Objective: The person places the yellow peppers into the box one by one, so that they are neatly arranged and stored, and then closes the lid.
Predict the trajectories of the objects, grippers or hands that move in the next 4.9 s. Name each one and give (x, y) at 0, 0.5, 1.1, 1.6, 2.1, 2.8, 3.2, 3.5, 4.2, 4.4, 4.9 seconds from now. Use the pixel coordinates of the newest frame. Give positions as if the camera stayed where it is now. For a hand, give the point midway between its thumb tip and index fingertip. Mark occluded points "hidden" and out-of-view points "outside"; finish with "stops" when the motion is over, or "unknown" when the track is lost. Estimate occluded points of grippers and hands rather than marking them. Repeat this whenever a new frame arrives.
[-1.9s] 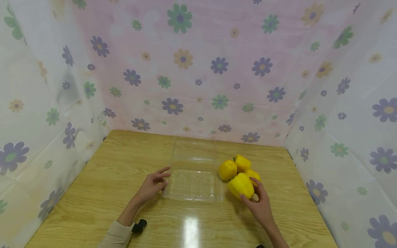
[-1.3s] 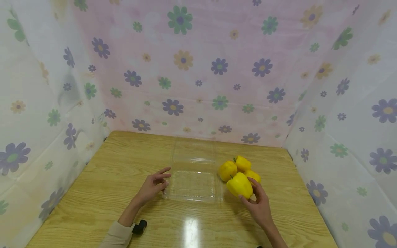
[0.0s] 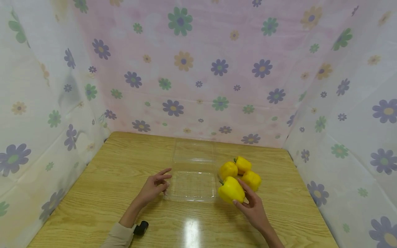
yellow bell pepper: (231, 191) (230, 191) (226, 192) (223, 190) (220, 186) (211, 182) (207, 182) (203, 182) (195, 182) (194, 182) (191, 181)
right hand: (240, 191) (238, 192) (234, 194) (231, 191) (227, 188) (218, 184) (214, 182) (209, 182) (200, 181) (198, 181) (195, 180)

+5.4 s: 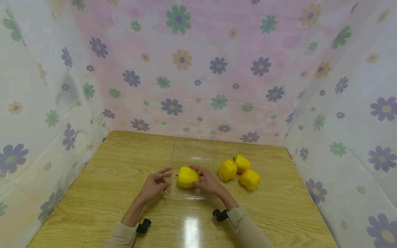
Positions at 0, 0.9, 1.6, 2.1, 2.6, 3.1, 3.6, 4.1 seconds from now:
right hand: (193, 176) (191, 170) (189, 170) (191, 169) (196, 168) (213, 161) (229, 160) (230, 166)

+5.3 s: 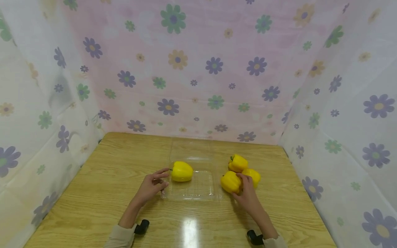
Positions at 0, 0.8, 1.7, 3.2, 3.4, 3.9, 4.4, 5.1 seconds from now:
yellow bell pepper: (231, 183) (231, 184) (233, 190) (234, 186) (234, 185) (233, 183) (230, 181) (219, 178)
right hand: (238, 185) (234, 184) (236, 188) (239, 186) (239, 185) (239, 186) (236, 185) (226, 180)

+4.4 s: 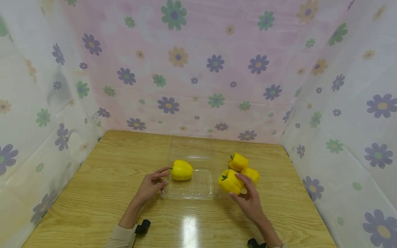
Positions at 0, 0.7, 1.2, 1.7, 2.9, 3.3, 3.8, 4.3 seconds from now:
yellow bell pepper: (231, 181) (220, 178) (209, 176) (206, 175) (201, 175) stops
right hand: (237, 184) (227, 180) (214, 176) (208, 174) (205, 174) stops

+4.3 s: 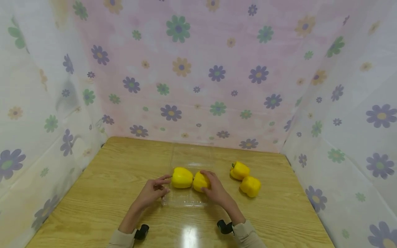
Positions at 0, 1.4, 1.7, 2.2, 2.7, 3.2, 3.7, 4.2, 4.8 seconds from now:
right hand: (205, 181) (205, 180) (208, 178) (222, 183) (238, 191) (252, 185) (252, 183) (253, 183) (261, 190)

